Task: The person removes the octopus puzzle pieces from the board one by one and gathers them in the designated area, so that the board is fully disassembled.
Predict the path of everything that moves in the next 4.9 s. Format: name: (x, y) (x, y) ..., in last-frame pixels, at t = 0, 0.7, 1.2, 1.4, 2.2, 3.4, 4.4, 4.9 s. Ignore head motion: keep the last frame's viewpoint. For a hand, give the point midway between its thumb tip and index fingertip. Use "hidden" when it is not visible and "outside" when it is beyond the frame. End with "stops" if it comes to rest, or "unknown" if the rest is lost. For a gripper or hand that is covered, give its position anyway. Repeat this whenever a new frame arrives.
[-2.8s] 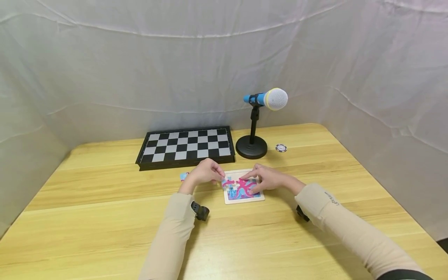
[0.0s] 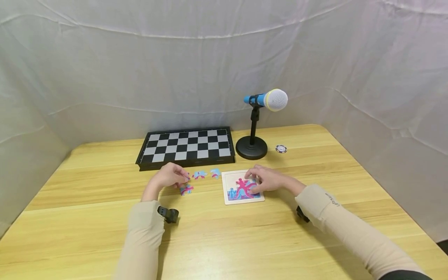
pink octopus body puzzle piece: (242, 184) (242, 184) (242, 184) (242, 184) (242, 184) (243, 181) (235, 181) (225, 182)
left hand: (189, 179) (211, 176) (232, 178) (235, 180) (238, 180) (241, 178) (233, 176) (224, 176)

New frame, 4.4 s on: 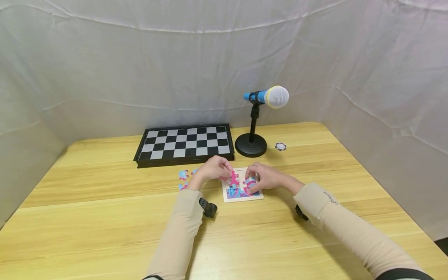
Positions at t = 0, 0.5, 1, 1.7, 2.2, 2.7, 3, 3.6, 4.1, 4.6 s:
pink octopus body puzzle piece: (234, 179) (225, 180) (213, 180) (201, 183) stops
left hand: (233, 174) (223, 174) (212, 176) (200, 178) (198, 179) (197, 178) (200, 176) (210, 174) (224, 175) (238, 177)

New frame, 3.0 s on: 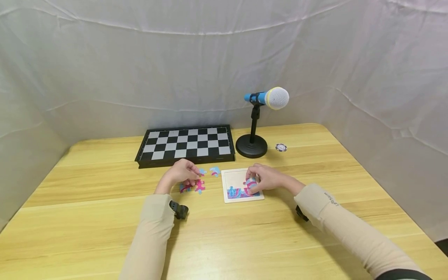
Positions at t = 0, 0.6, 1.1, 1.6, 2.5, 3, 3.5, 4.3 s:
left hand: (200, 177) (211, 175) (225, 175) (238, 178) (246, 181) stops

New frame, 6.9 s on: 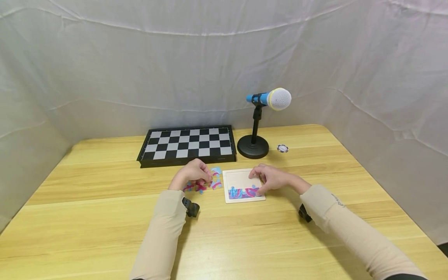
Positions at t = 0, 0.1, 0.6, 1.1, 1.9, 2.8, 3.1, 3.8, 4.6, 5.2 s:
blue and purple corner puzzle piece: (234, 193) (234, 193) (234, 193) (234, 193) (234, 193) (234, 194) (234, 194) (234, 193) (234, 193) (224, 192)
left hand: (213, 179) (213, 179) (220, 179) (228, 184) (232, 191) (233, 190) (233, 189) (234, 187) (234, 186) (225, 184)

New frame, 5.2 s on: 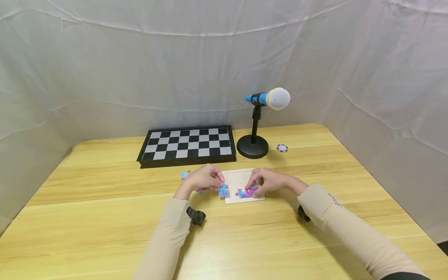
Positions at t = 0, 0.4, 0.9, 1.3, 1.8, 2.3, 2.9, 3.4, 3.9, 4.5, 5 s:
blue and purple corner puzzle piece: (224, 191) (213, 192) (200, 193) (192, 196) (188, 201) stops
left hand: (224, 184) (213, 185) (200, 186) (193, 188) (189, 192) (190, 185) (200, 182) (212, 184) (232, 185) (238, 190) (240, 190)

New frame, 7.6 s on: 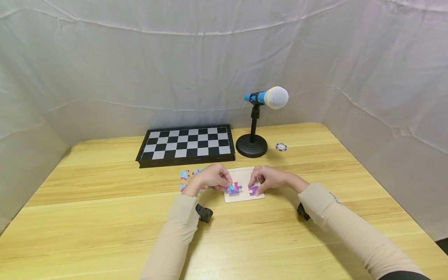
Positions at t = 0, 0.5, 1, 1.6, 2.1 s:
pink, blue and purple edge puzzle piece: (234, 189) (222, 189) (209, 189) (204, 196) (204, 200)
left hand: (231, 185) (220, 185) (206, 185) (201, 192) (200, 195)

